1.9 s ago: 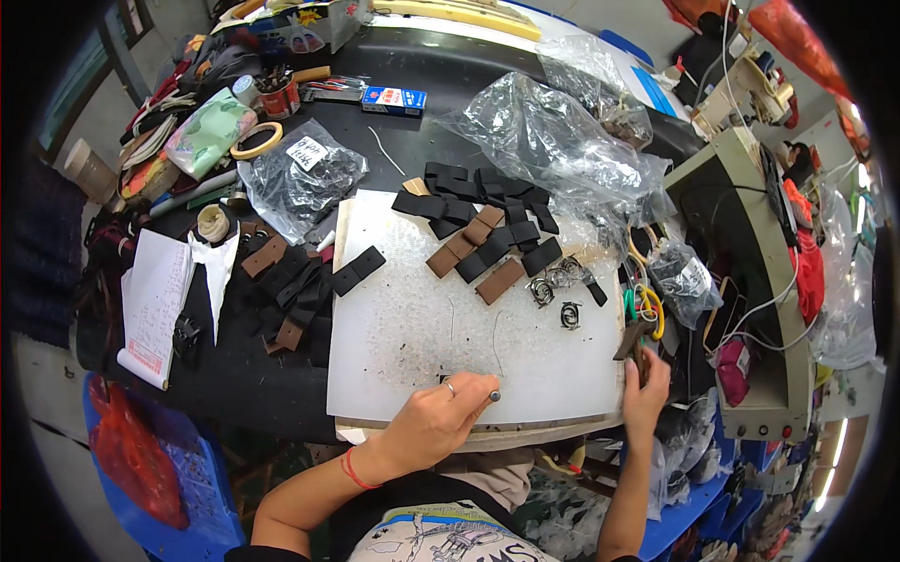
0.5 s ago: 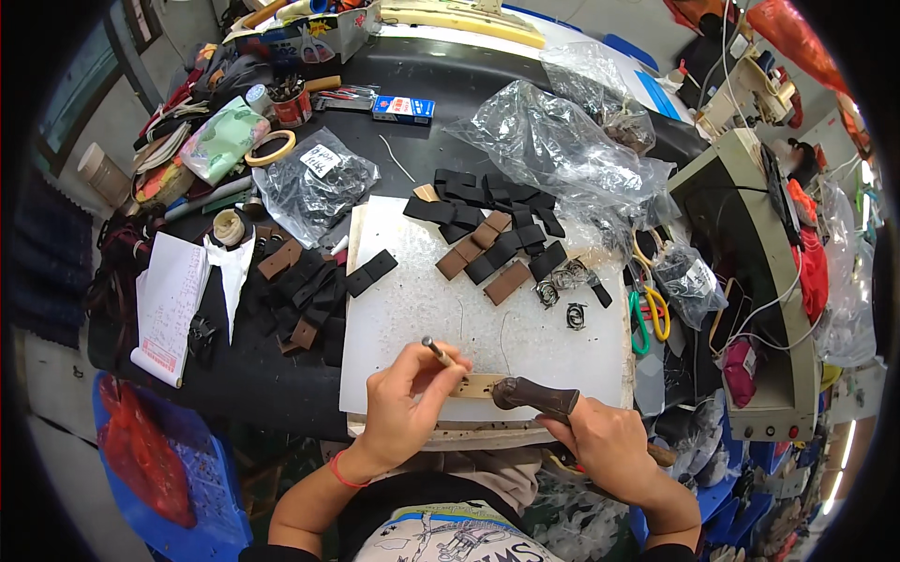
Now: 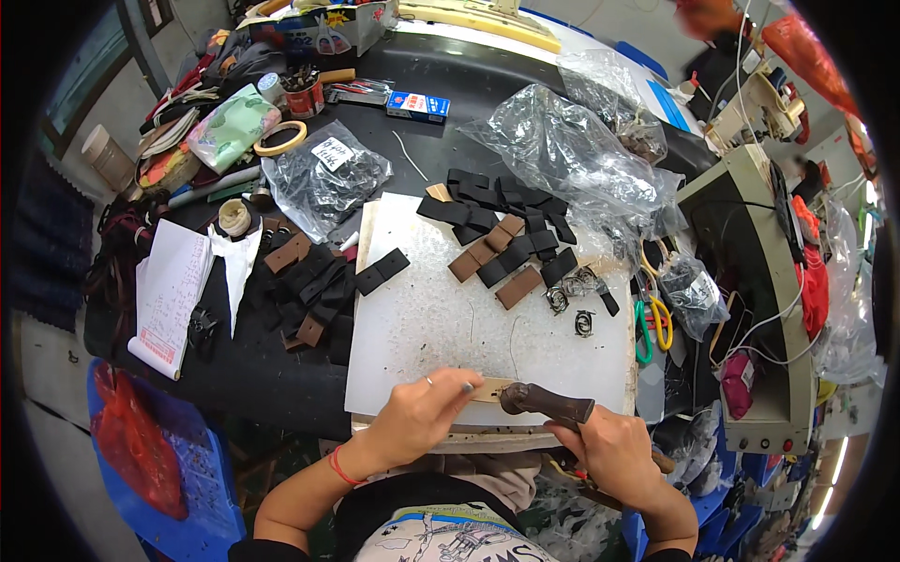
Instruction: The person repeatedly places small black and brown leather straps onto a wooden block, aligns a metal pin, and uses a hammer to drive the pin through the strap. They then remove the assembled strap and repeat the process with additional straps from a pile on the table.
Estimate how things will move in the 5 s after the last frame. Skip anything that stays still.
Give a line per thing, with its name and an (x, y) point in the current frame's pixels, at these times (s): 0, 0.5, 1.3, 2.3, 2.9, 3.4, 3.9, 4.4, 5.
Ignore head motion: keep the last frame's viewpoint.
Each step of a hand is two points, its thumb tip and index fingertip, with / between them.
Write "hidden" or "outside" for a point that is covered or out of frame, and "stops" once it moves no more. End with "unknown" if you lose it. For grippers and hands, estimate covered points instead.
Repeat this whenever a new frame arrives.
hammer with wooden handle: (574, 416) (611, 374) (659, 359) (650, 367) stops
metal punch pin: (467, 386) (501, 389) (320, 308) (451, 263) (455, 421) (452, 423) (453, 417) (460, 413) (451, 415)
tan wooden template block: (491, 389) (491, 389) (357, 282) (440, 323) (440, 323) (440, 323) (440, 323) (438, 329) (474, 397)
brown leather strap: (517, 288) (517, 288) (517, 288) (513, 295) (479, 397) (479, 397) (478, 399) (481, 398) (453, 394)
left hand: (464, 390)/(473, 377) (482, 400)/(488, 381) (347, 307)/(340, 296) (455, 290)/(453, 272) (453, 416)/(464, 370) (448, 413)/(452, 397) (445, 410)/(451, 398) (448, 410)/(455, 397) (447, 414)/(455, 373)
right hand: (548, 431)/(582, 427) (566, 398)/(581, 382) (654, 367)/(665, 360) (530, 297)/(535, 274) (498, 395)/(497, 385) (518, 394)/(521, 381) (501, 421)/(501, 403) (459, 338)/(458, 317) (486, 394)/(484, 386)

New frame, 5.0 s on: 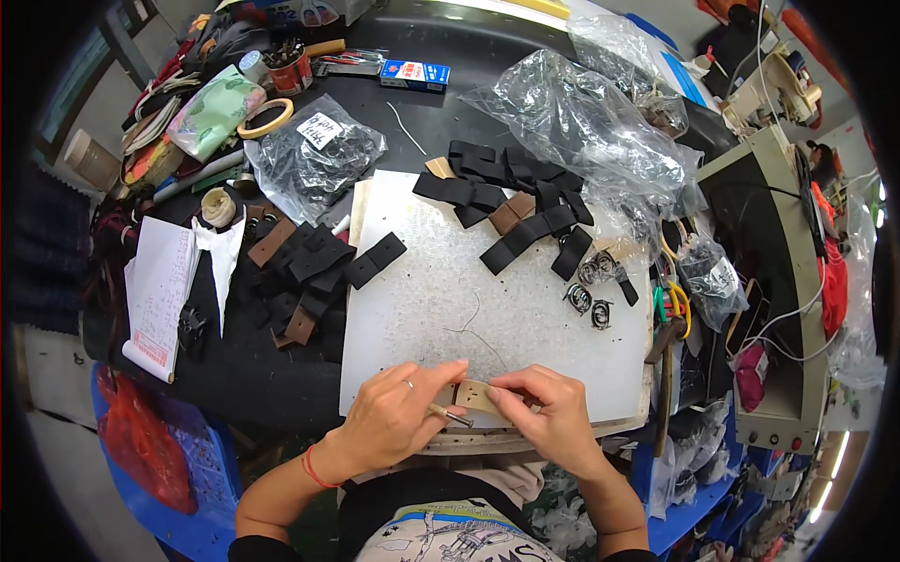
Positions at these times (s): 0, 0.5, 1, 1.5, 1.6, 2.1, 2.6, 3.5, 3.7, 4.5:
hammer with wooden handle: (667, 360) (667, 360) (667, 360) (667, 360) (667, 360) (667, 360) (667, 355) (602, 420) (585, 424) (577, 425)
metal punch pin: (456, 416) (461, 419) (466, 405) (473, 387) (455, 384) (497, 389) (525, 398) (488, 360) (480, 352) (466, 381)
brown leather strap: (458, 393) hidden hidden hidden hidden hidden hidden (312, 244) stops
left hand: (451, 414)/(459, 371) (446, 411)/(460, 398) (447, 413)/(457, 404) (438, 396)/(467, 380) (461, 391)/(480, 373) (493, 398)/(506, 383) (491, 410)/(522, 388) (500, 415)/(526, 392) (490, 379)/(490, 356) (464, 394)/(476, 378)
right hand: (494, 393)/(492, 383) (490, 393)/(493, 380) (508, 422)/(514, 401) (510, 418)/(512, 404) (509, 419)/(512, 404) (512, 420)/(515, 406) (661, 359)/(671, 353) (559, 429)/(587, 419) (551, 429)/(583, 423) (549, 433)/(580, 428)

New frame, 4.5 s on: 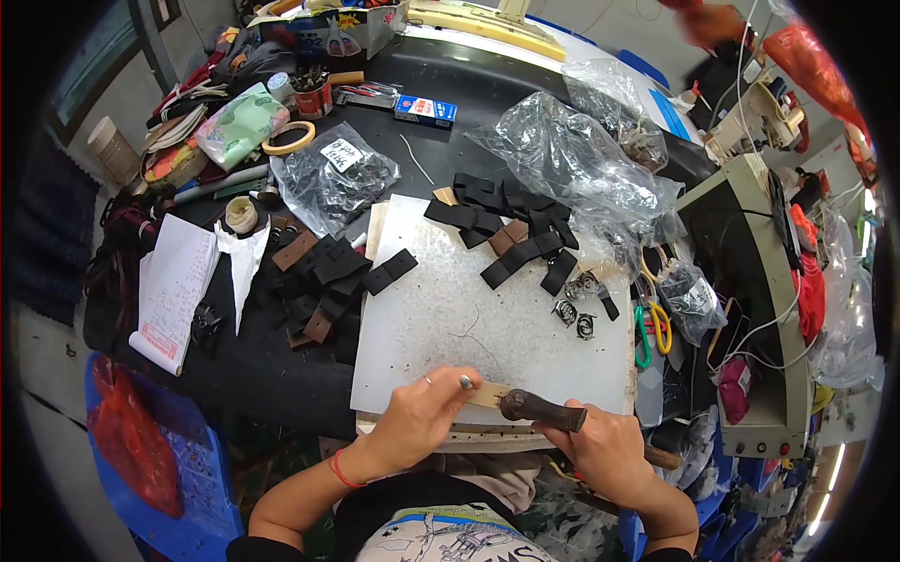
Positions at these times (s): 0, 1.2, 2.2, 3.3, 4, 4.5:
hammer with wooden handle: (565, 419) (615, 391) (645, 369) stops
metal punch pin: (465, 382) (488, 387) (442, 275) (448, 423) stops
tan wooden template block: (487, 395) (485, 397) (444, 310) stops
black strap: (503, 267) (503, 267) (503, 267) (479, 383) stops
black strap: (541, 244) (541, 244) (541, 244) (478, 381) stops
left hand: (463, 394)/(474, 379) (473, 400)/(478, 380) (434, 271)/(440, 251) (460, 404)/(458, 350) (437, 401)/(453, 386) (442, 395)/(451, 385)
right hand: (540, 432)/(569, 427) (597, 398)/(607, 384) (470, 335)/(464, 313) (497, 383)/(493, 372) (508, 406)/(508, 390) (485, 333)/(486, 313)

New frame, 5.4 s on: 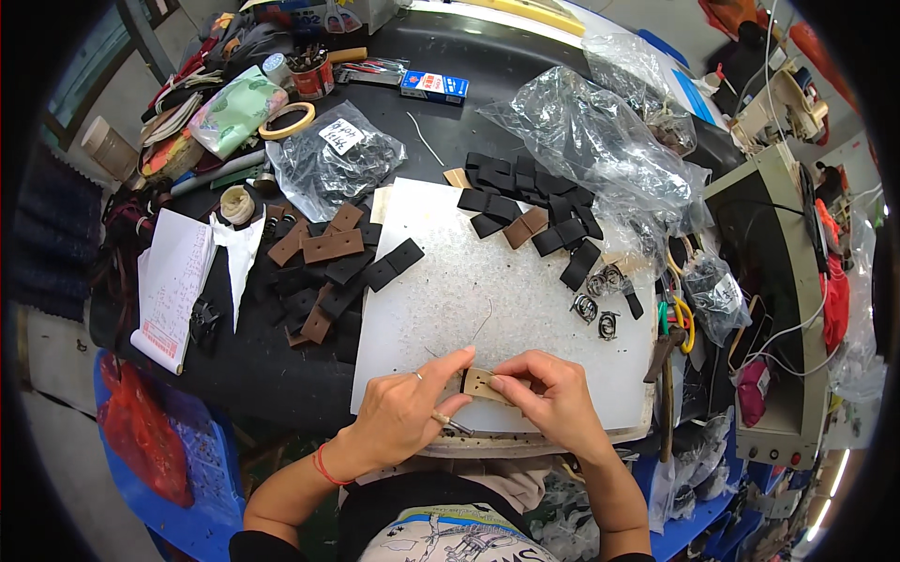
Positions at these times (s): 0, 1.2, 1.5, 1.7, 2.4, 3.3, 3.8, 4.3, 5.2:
hammer with wooden handle: (667, 377) (667, 377) (667, 377) (667, 377) (669, 368) (610, 409) (579, 413) (585, 412) (585, 416)
metal punch pin: (454, 424) (476, 373) (489, 367) (480, 354) (510, 376) (478, 362) (458, 353) (487, 373) (495, 362)
tan wooden template block: (489, 386) (497, 385) (508, 389) (508, 388) (489, 393) (489, 393) (489, 393) (489, 393) (492, 384)
left hand: (461, 402)/(463, 354) (455, 389)/(476, 368) (493, 379)/(503, 367) (489, 370)/(497, 360) (503, 390)/(515, 375) (518, 396)/(531, 379) (468, 368)/(474, 342) (473, 383)/(488, 362) (479, 380)/(483, 354)
right hand: (497, 382)/(499, 374) (519, 407)/(516, 391) (523, 409)/(515, 392) (521, 410)/(514, 392) (661, 370)/(668, 363) (571, 418)/(589, 404) (552, 421)/(575, 410) stops

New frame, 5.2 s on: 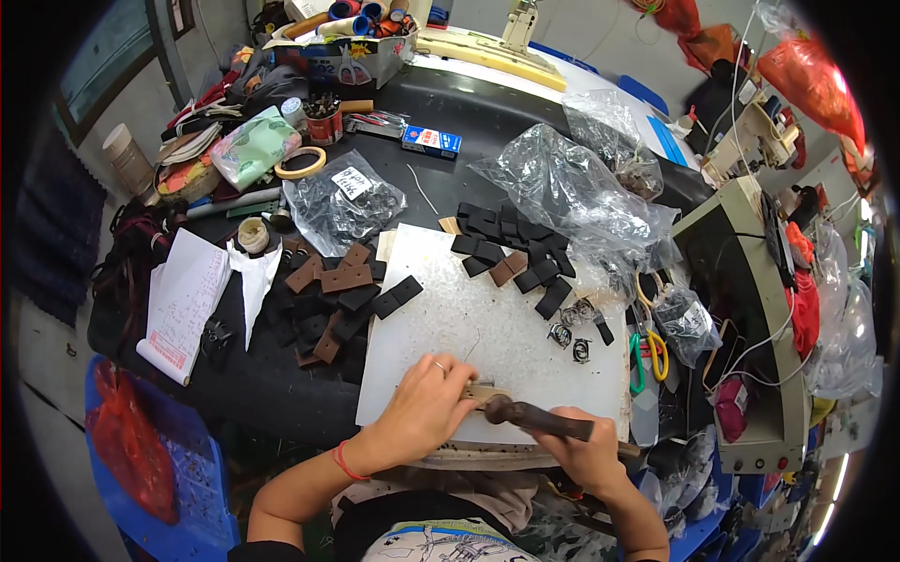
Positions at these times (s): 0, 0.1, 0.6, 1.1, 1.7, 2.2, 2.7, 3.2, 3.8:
hammer with wooden handle: (562, 426) (593, 413) (642, 386) (642, 386) (642, 386) (642, 386) (642, 386) (642, 386) hidden
metal punch pin: (481, 382) (485, 389) (313, 273) (402, 330) hidden hidden hidden (470, 295) hidden
tan wooden template block: (480, 396) (482, 401) (344, 274) (425, 332) (454, 349) stops
brown leather strap: (508, 268) (508, 268) (508, 268) (508, 268) (513, 283) (505, 314) (505, 314) hidden hidden
bunch of black straps: (510, 228) (510, 228) (510, 228) (510, 228) (510, 228) (507, 227) (503, 226) (499, 285) (493, 303)
black strap: hidden hidden hidden hidden hidden hidden hidden (572, 226) (552, 225)
left hand: (467, 398)/(470, 375) (466, 406)/(469, 386) (324, 280)/(317, 272) (402, 335)/(401, 324) (500, 293)/(490, 270) (490, 225)/(456, 197) (504, 250)/(484, 215) (465, 328)/(467, 283) (506, 247)/(476, 219)
right hand: (536, 432)/(550, 424) (575, 419)/(586, 408) (530, 395)/(540, 355) (372, 525)/(348, 481) outside (521, 224)/(518, 222) (497, 207)/(506, 212) (492, 310)/(502, 275) (551, 227)/(553, 226)

